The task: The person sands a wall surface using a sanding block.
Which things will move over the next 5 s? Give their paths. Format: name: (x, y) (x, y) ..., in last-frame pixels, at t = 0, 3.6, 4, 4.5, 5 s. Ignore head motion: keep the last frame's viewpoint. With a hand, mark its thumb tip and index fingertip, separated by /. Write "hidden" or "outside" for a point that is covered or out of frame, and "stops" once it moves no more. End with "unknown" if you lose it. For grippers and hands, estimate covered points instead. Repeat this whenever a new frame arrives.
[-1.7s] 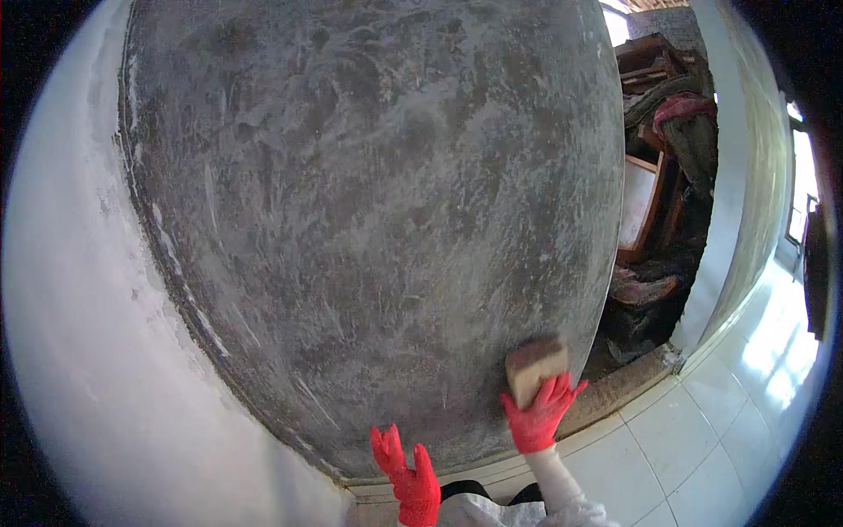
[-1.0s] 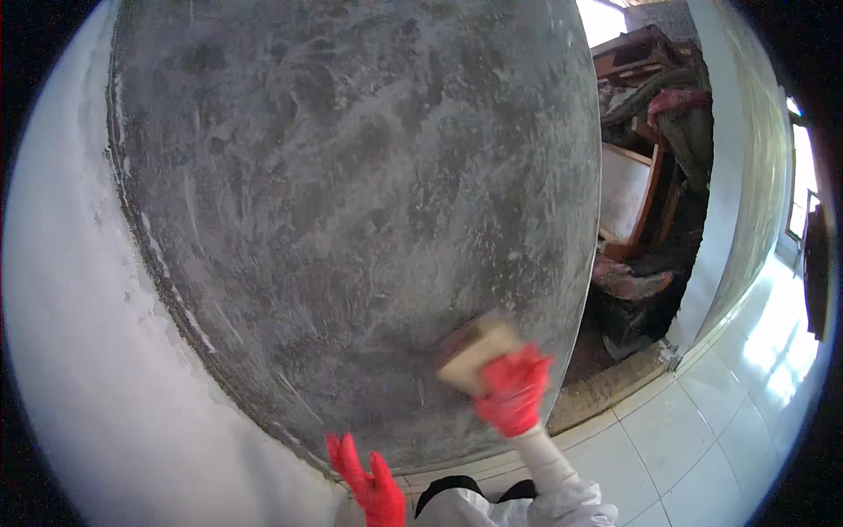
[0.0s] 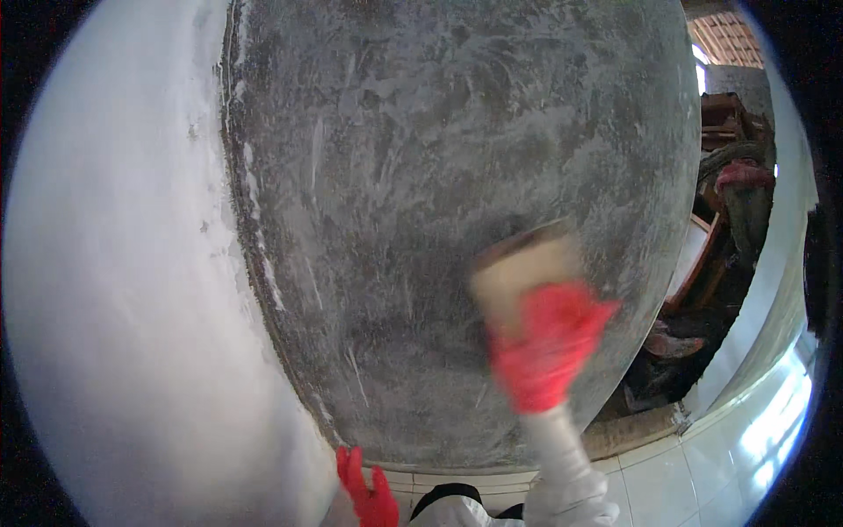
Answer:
wooden sanding block: (529, 283) (634, 287) (491, 367) (548, 215) (693, 273)
left hand: (378, 469)/(360, 451) (263, 450)/(270, 431) (260, 440)/(266, 422) (254, 439)/(258, 419) (262, 455)/(260, 435)
right hand: (520, 318)/(550, 291) (604, 301)/(631, 280) (451, 398)/(463, 351) (524, 246)/(555, 204) (664, 258)/(699, 249)

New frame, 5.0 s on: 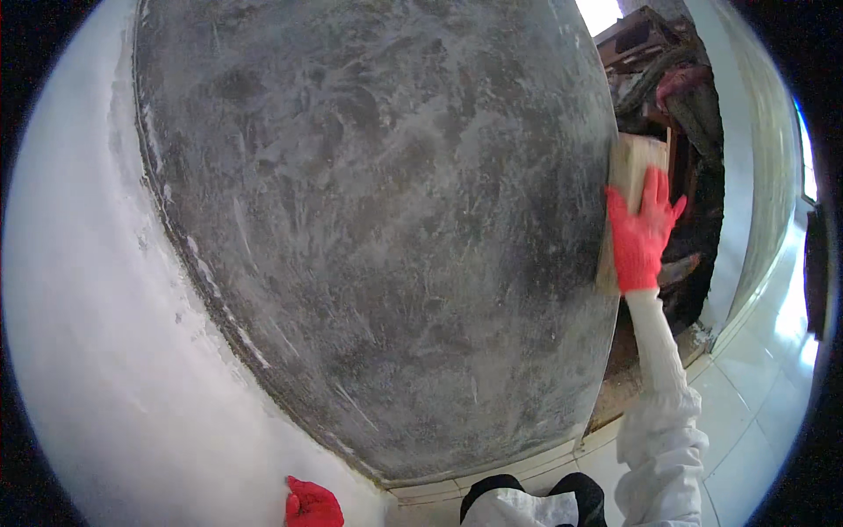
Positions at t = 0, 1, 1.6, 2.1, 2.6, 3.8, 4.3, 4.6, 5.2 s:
wooden sanding block: (632, 200) (393, 326) (324, 375) (293, 281) (551, 260) (592, 375) (615, 200) (591, 385) (601, 293)
left hand: (293, 501)/(285, 483) (295, 497)/(294, 479) (301, 500)/(297, 483) (296, 499)/(294, 482) (290, 505)/(292, 484) (387, 512)/(386, 501) (408, 502)/(404, 492) stops
right hand: (595, 198)/(629, 174) (374, 346)/(360, 316) (290, 398)/(282, 381) (259, 301)/(246, 271) (522, 277)/(561, 234) (565, 392)/(598, 371) (587, 222)/(629, 185) (564, 397)/(603, 376) (574, 305)/(613, 272)

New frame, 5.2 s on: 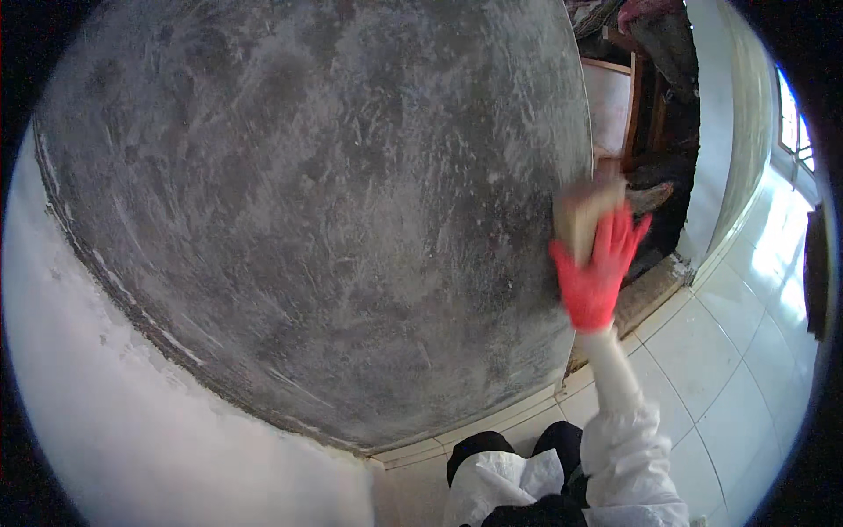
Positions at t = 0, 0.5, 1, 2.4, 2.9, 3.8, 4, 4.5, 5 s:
wooden sanding block: (586, 229) (600, 118) (570, 345) (598, 265) (609, 96) (583, 238) (585, 332) (585, 253) (542, 133)
left hand: (397, 477)/(386, 465) (406, 477)/(389, 466) (372, 445)/(341, 430) (358, 402)/(326, 392) (371, 424)/(333, 413) (483, 457)/(468, 428) (487, 459)/(473, 430) (476, 459)/(462, 430) unknown
right hand: (554, 243)/(601, 204) (562, 136)/(610, 80) (542, 367)/(574, 345) (569, 283)/(606, 255) (574, 88)/(620, 43) (559, 248)/(598, 215) (564, 345)/(600, 323) (560, 267)/(601, 233) (512, 151)/(557, 96)

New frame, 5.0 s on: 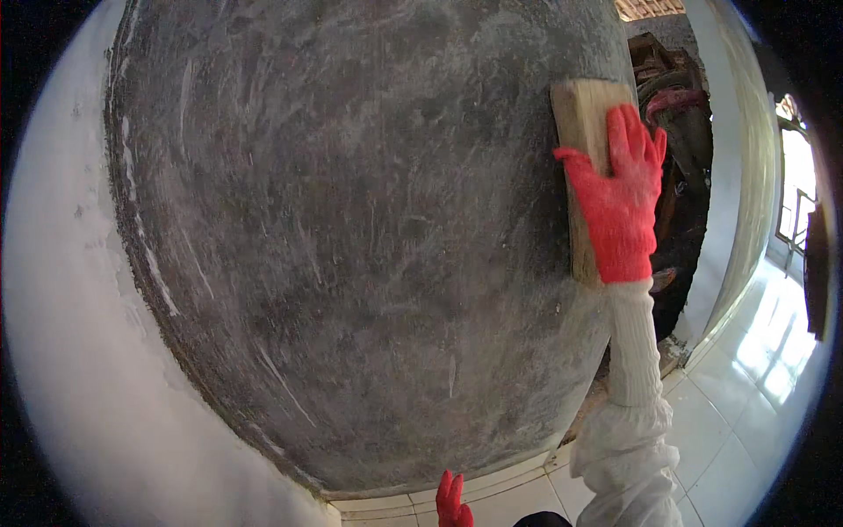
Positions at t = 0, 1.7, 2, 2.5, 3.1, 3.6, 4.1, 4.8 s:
wooden sanding block: (594, 158) (475, 432) (481, 208) (448, 423) (436, 423) (388, 311) (413, 267) (326, 252)
right hand: (565, 173)/(610, 128) (457, 446)/(483, 420) (428, 273)/(478, 205) (420, 445)/(449, 426) (423, 450)/(438, 427) (563, 340)/(586, 318) (550, 363)/(567, 340) (556, 361)/(572, 338)

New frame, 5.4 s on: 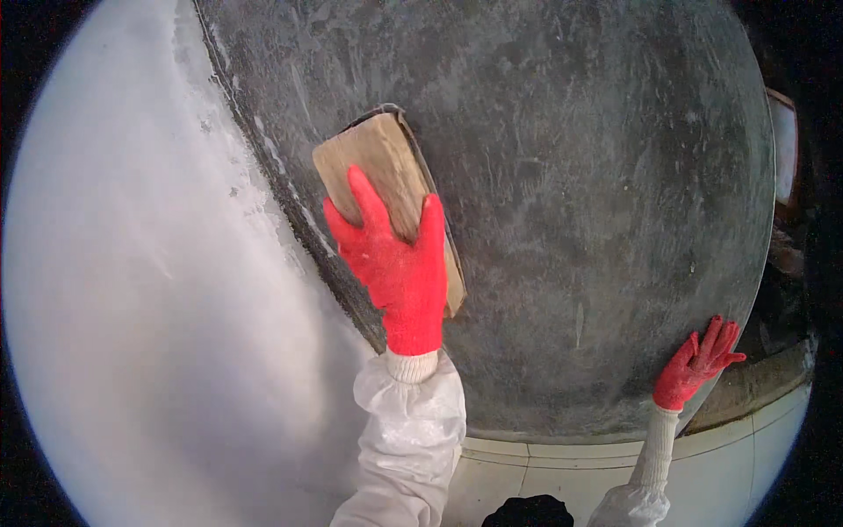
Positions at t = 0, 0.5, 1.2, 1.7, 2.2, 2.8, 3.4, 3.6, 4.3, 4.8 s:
wooden sanding block: (390, 204) (413, 319) (381, 303) (462, 389) (629, 301) (584, 344) (599, 365) (776, 169) (674, 107) (546, 116)
left hand: (447, 221)/(367, 187) (452, 320)/(393, 300) (415, 304)/(356, 283) (493, 388)/(436, 378) (632, 362)/(601, 310) (627, 439)/(624, 414) (649, 464)/(653, 444) (648, 467)/(653, 449) (653, 483)/(658, 469) (648, 478)/(652, 465)
right hand: (700, 335)/(719, 314) (700, 335)/(720, 314) (704, 337)/(723, 316) (553, 389)/(561, 365) (604, 341)/(638, 310) (600, 345)/(630, 305) (582, 381)/(596, 348) unknown

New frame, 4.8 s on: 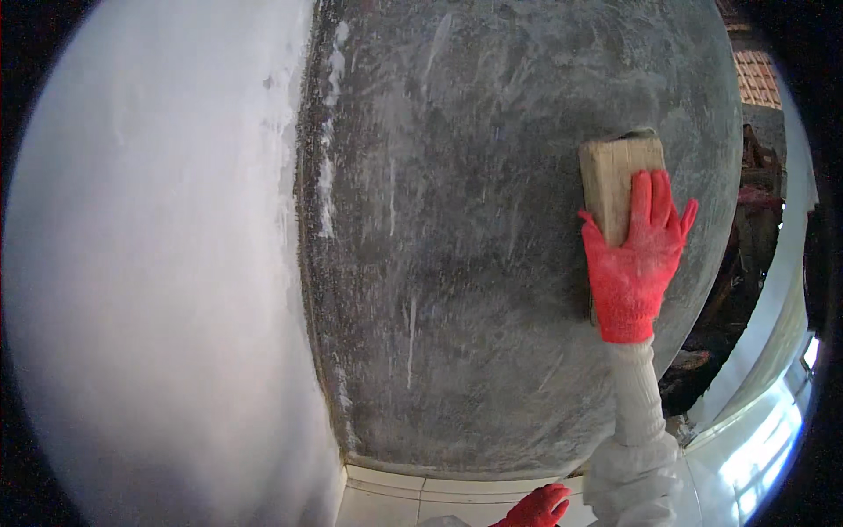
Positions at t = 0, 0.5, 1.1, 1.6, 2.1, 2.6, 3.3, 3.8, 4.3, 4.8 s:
wooden sanding block: (622, 211) (474, 251) (647, 317) (587, 406) (555, 396) (649, 271) (559, 250) (489, 258) (602, 361) (569, 479)
left hand: (566, 504)/(567, 494) (561, 505)/(560, 495) (546, 522)/(544, 517) outside/(541, 526) (543, 523)/(531, 517) (525, 505)/(528, 491) (533, 518)/(537, 505) outside/(511, 513) outside (515, 525)/(524, 518)
right hand: (576, 236)/(612, 190) (437, 280)/(438, 234) (609, 333)/(635, 312) (569, 415)/(578, 407) (551, 397)/(547, 376) (628, 306)/(668, 274) (544, 271)/(591, 228) (476, 274)/(474, 240) (564, 384)/(609, 355) (561, 474)/(594, 477)

